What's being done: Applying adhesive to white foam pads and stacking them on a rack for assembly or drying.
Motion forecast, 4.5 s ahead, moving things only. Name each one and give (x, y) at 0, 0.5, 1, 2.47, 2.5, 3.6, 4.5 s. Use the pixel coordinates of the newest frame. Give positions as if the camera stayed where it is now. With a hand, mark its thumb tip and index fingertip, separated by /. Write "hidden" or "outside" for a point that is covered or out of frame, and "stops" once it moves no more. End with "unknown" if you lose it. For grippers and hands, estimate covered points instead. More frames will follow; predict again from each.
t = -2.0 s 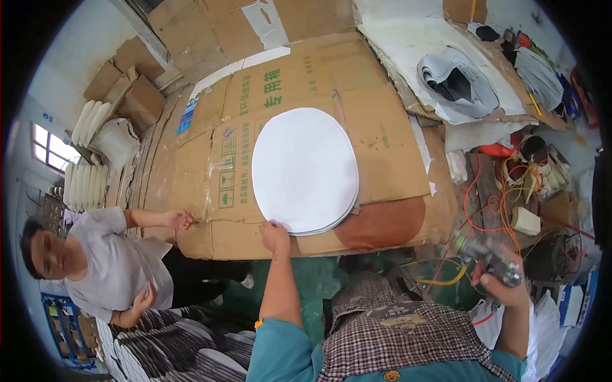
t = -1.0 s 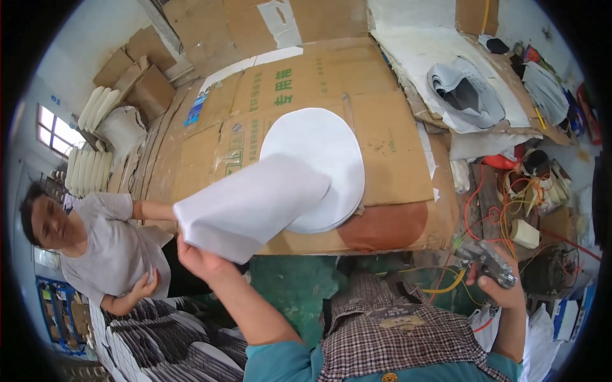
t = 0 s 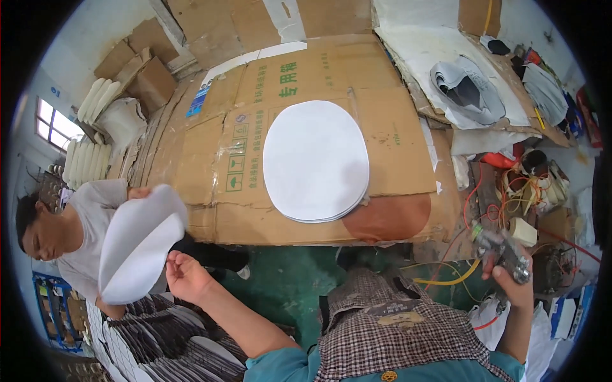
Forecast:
metal spray gun: (504, 252) (500, 273) (500, 242) (488, 229) (481, 227) (487, 238) (499, 265)
white oval foam pad: (142, 243) (105, 354) (105, 354) hidden hidden hidden hidden
white oval foam pad: (316, 160) (316, 160) (316, 160) (306, 162) (299, 167) (198, 248) (71, 330)
left hand: (166, 265)/(163, 257) (214, 239)/(207, 233) (281, 213)/(276, 208) (292, 203)/(292, 204) (291, 203)/(291, 203) (151, 263)/(150, 249) (198, 258)/(201, 253)
right hand: (496, 269)/(496, 237) (492, 295)/(494, 260) (490, 262)/(490, 229) (481, 244)/(479, 229) (480, 244)/(477, 231) (481, 259)/(474, 225) (491, 288)/(489, 252)

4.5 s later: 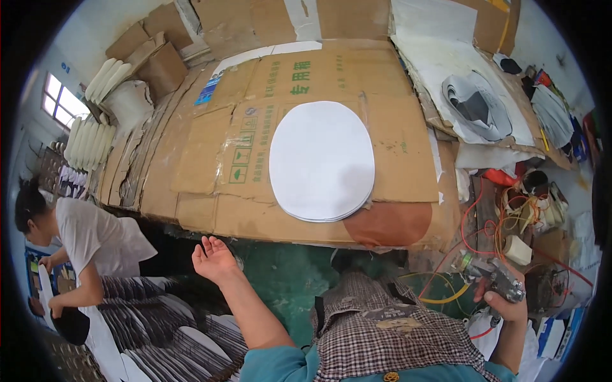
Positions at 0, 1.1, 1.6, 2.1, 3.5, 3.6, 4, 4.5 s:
metal spray gun: (495, 277) (501, 260) (495, 274) (492, 262) (406, 230) (405, 230) (417, 236) (416, 245)
white oval foam pad: (322, 160) (322, 160) (322, 160) (323, 160) (179, 191) (168, 168) (67, 321) (67, 321)
left hand: (195, 248)/(199, 243) (278, 218)/(277, 214) (289, 210)/(281, 207) (286, 206)/(284, 207) (152, 258)/(151, 248) (157, 264)/(158, 258) (189, 272)/(192, 268) (195, 281)/(197, 277)
right hand: (486, 298)/(486, 263) (489, 282)/(491, 255) (484, 301)/(484, 262) (482, 289)/(481, 254) (403, 251)/(395, 222) (409, 254)/(399, 228) (415, 253)/(409, 232) (414, 264)/(411, 243)

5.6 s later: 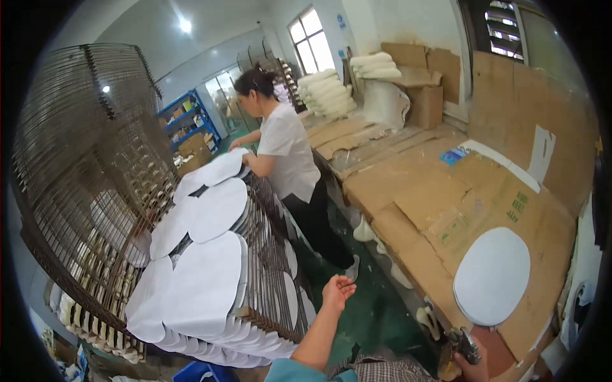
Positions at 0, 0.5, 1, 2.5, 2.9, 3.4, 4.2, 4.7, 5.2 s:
metal spray gun: (464, 345) (456, 349) (448, 342) (453, 358) outside outside outside outside hidden
left hand: (338, 276)/(345, 279) (360, 290)/(362, 291) (329, 339)/(329, 341) (343, 341)/(341, 342) (385, 330)/(385, 331) (380, 335)/(381, 334) (385, 328)/(385, 327) (418, 292)/(419, 292) (446, 284)/(445, 280)
right hand: (456, 357)/(462, 338) (451, 358)/(458, 346) (441, 351)/(447, 336) (441, 368)/(454, 351) outside outside outside outside outside

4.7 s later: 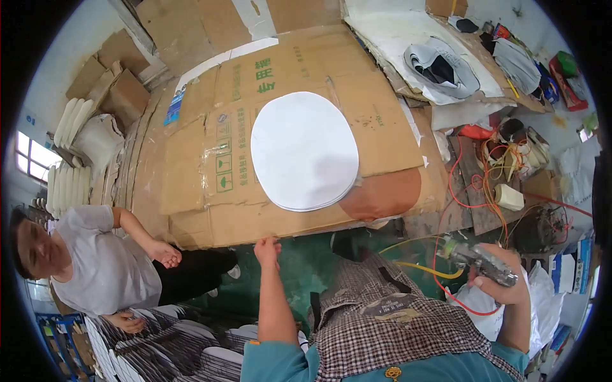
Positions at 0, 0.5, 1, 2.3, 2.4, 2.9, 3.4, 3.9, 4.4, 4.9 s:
metal spray gun: (481, 260) (494, 214) (495, 196) (486, 219) (486, 224) (482, 247) (497, 245) (487, 261) (491, 256) (485, 232)
white oval foam pad: (305, 151) (305, 151) (304, 149) (241, 220) (224, 245) (165, 231) (90, 331) hidden hidden hidden
left hand: (272, 237)/(273, 236) (280, 204)/(275, 202) (276, 200)/(275, 202) (172, 235)/(176, 218) (165, 249)/(172, 232) (157, 281)/(155, 269) (184, 267)/(185, 261) (211, 243)/(215, 241) (243, 228)/(241, 225) (284, 204)/(276, 202)
right hand: (476, 280)/(477, 246) (483, 229)/(481, 200) (491, 215)/(485, 189) (483, 236)/(473, 208) (481, 240)/(472, 211) (477, 266)/(471, 231) (488, 263)/(487, 229) (483, 281)/(482, 245) (485, 277)/(486, 241) (482, 252)/(478, 217)

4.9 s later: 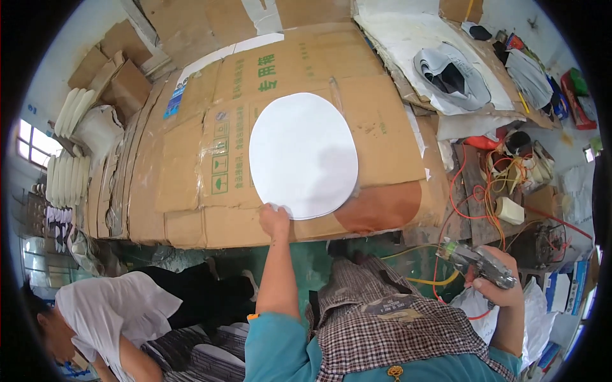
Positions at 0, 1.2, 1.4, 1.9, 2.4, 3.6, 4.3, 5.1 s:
metal spray gun: (480, 264) (487, 222) (474, 230) (485, 232) (488, 256) (481, 290) (493, 236) (488, 195)
white oval foam pad: (304, 156) (303, 155) (306, 152) (301, 150) (203, 260) hidden hidden hidden
left hand: (278, 209)/(271, 206) (277, 210)/(272, 212) (274, 205)/(272, 205) (270, 196)/(263, 189) (141, 272)/(140, 253) (238, 228)/(233, 225) (277, 214)/(273, 215) (286, 211)/(281, 210)
right hand: (475, 284)/(475, 248) (478, 238)/(476, 211) (470, 248)/(467, 220) (479, 251)/(475, 217) (481, 275)/(480, 239) (477, 308)/(481, 272) (483, 253)/(483, 222) (484, 209)/(479, 187)

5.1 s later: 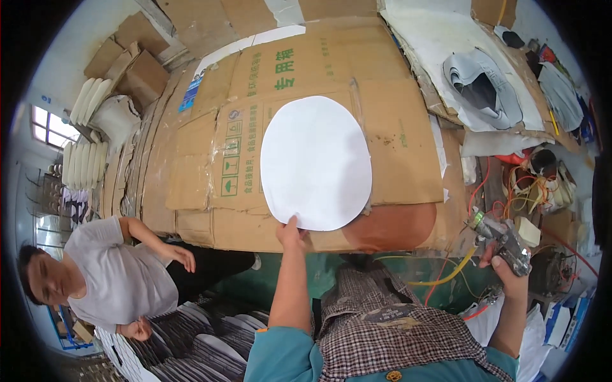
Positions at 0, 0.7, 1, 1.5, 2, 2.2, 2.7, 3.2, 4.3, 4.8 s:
metal spray gun: (503, 243) (463, 202) (422, 146) hidden hidden hidden hidden hidden hidden hidden
white oval foam pad: (316, 163) (242, 246) (203, 292) (116, 293) (116, 293) hidden hidden hidden hidden hidden
left hand: (294, 217)/(289, 215) (190, 235)/(182, 219) (162, 274)/(151, 259) (216, 338)/(209, 331) outside outside outside outside outside outside
right hand: (495, 260)/(496, 230) (455, 212)/(459, 189) (414, 150)/(419, 132) (383, 148)/(380, 134) (320, 340)/(306, 341) (326, 374)/(315, 373) outside outside outside outside

